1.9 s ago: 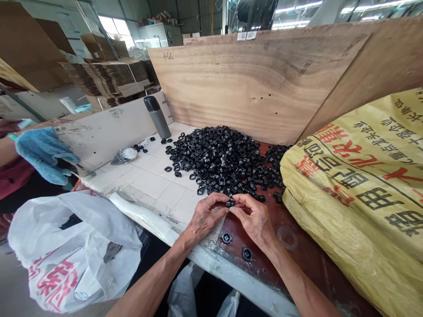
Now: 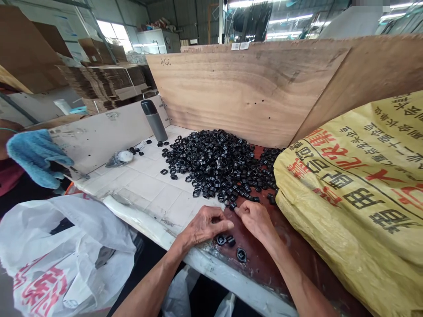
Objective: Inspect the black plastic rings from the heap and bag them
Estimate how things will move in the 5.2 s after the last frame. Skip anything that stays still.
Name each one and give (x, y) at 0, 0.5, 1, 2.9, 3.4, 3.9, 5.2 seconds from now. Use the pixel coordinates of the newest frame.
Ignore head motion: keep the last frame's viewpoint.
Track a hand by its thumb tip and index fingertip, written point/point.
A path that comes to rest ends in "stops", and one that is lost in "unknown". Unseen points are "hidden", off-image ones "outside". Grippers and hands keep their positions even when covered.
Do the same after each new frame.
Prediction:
black plastic ring: hidden (226, 202) (222, 207) (224, 210) (223, 208) (222, 207) (231, 233)
left hand: (231, 221)/(228, 224) (225, 210)/(226, 211) (223, 211)/(223, 208) (229, 216)/(226, 205) unknown
right hand: (236, 210)/(240, 216) (239, 204)/(238, 200) (246, 204)/(246, 199) (230, 209)/(225, 211) unknown

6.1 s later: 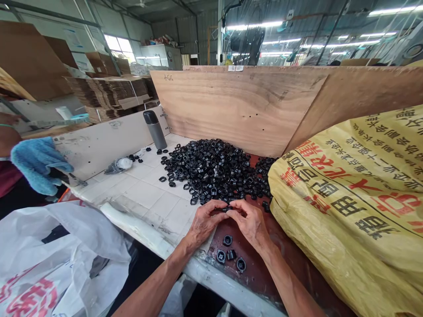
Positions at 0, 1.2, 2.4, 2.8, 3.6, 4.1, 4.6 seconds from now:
black plastic ring: (227, 208) (230, 208) (228, 211) (226, 215) (217, 222) (220, 243) (220, 243)
left hand: (228, 214)/(226, 208) (230, 218)/(228, 206) (228, 214)/(228, 209) (222, 220)/(229, 219) (218, 228)/(218, 221) (221, 230)/(219, 224) (218, 213)/(221, 213)

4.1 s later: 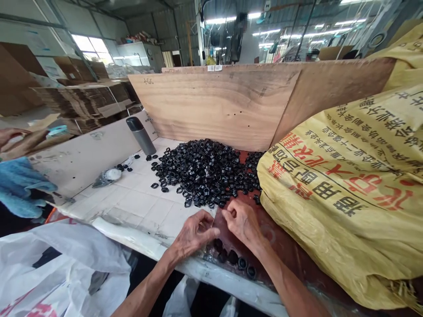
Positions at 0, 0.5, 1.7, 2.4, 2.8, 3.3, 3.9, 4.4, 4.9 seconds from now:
left hand: (215, 227)/(213, 222) (211, 212)/(215, 211) (217, 215)/(217, 207) (216, 213)/(218, 207) (216, 213)/(217, 206) (216, 212)/(217, 208) stops
right hand: (228, 215)/(229, 217) (225, 212)/(225, 210) (221, 210)/(220, 202) (220, 210)/(218, 210) (220, 210)/(220, 209) (219, 209)/(218, 208) (222, 210)/(218, 201) (221, 210)/(220, 210) (221, 209)/(220, 214)

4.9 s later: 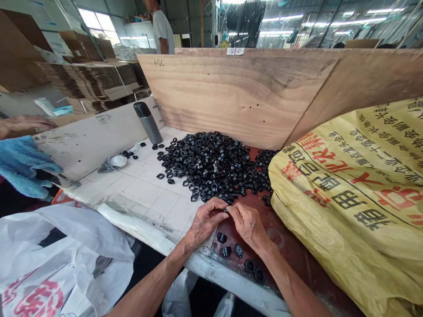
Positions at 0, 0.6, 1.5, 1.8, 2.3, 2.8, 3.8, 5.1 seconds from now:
black plastic ring: (226, 210) (226, 206) (227, 220) (234, 244) stops
left hand: (228, 214)/(227, 209) (225, 212)/(225, 207) (229, 221)/(227, 221) (224, 208)/(221, 204) (220, 214)/(222, 203) (224, 213)/(224, 202) (226, 213)/(229, 207) (225, 211)/(227, 208)
right hand: (231, 209)/(228, 214) (230, 210)/(231, 211) (229, 211)/(231, 218) (232, 212)/(227, 200) (231, 210)/(229, 206) (230, 210)/(230, 210) (229, 208)/(232, 214) (231, 206)/(229, 212)

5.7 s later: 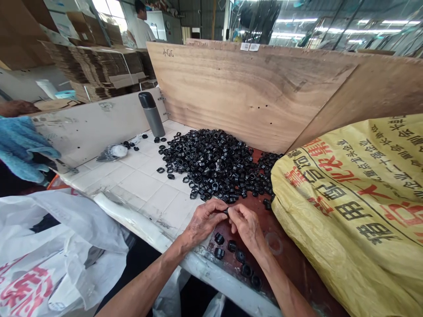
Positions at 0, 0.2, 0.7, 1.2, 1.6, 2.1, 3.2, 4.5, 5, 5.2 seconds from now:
black plastic ring: (225, 211) (227, 207) (239, 234) stops
left hand: (228, 214)/(229, 211) (226, 211)/(227, 209) (230, 220)/(226, 225) (225, 205)/(222, 206) (221, 209)/(222, 201) (224, 212)/(227, 207) (227, 211)/(225, 202) (228, 209)/(227, 202) (226, 212)/(228, 205) (226, 212)/(229, 205)
right hand: (230, 208)/(230, 217) (229, 209)/(228, 212) (231, 210)/(233, 216) (231, 207)/(230, 210) (237, 207)/(231, 196) (232, 212)/(230, 205) (233, 208)/(230, 201) (233, 208)/(230, 203) (232, 208)/(228, 206) (231, 207)/(228, 207)

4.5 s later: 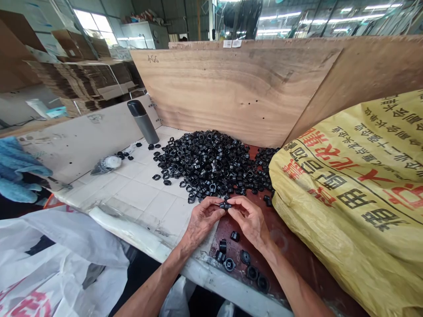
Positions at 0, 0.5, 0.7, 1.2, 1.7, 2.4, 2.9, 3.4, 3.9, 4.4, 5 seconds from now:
black plastic ring: (225, 206) (225, 206) (225, 208) (226, 207) (224, 208) (226, 207) (224, 206) (224, 207) (208, 257) stops
left hand: (225, 210)/(224, 203) (224, 213)/(226, 206) (225, 213)/(227, 206) (225, 212)/(224, 205) (225, 213)/(227, 207) (226, 212)/(227, 206) (224, 210)/(223, 204) (225, 211)/(225, 206) (226, 215)/(224, 218) (222, 209)/(222, 209) (227, 210)/(225, 204)
right hand: (231, 209)/(228, 204) (230, 208)/(226, 207) (229, 208)/(226, 209) (231, 210)/(226, 205) (230, 208)/(232, 219) (230, 207)/(229, 210) (226, 212)/(229, 217) (228, 211)/(227, 211) (234, 210)/(233, 210) (231, 209)/(228, 206) (229, 207)/(228, 204)

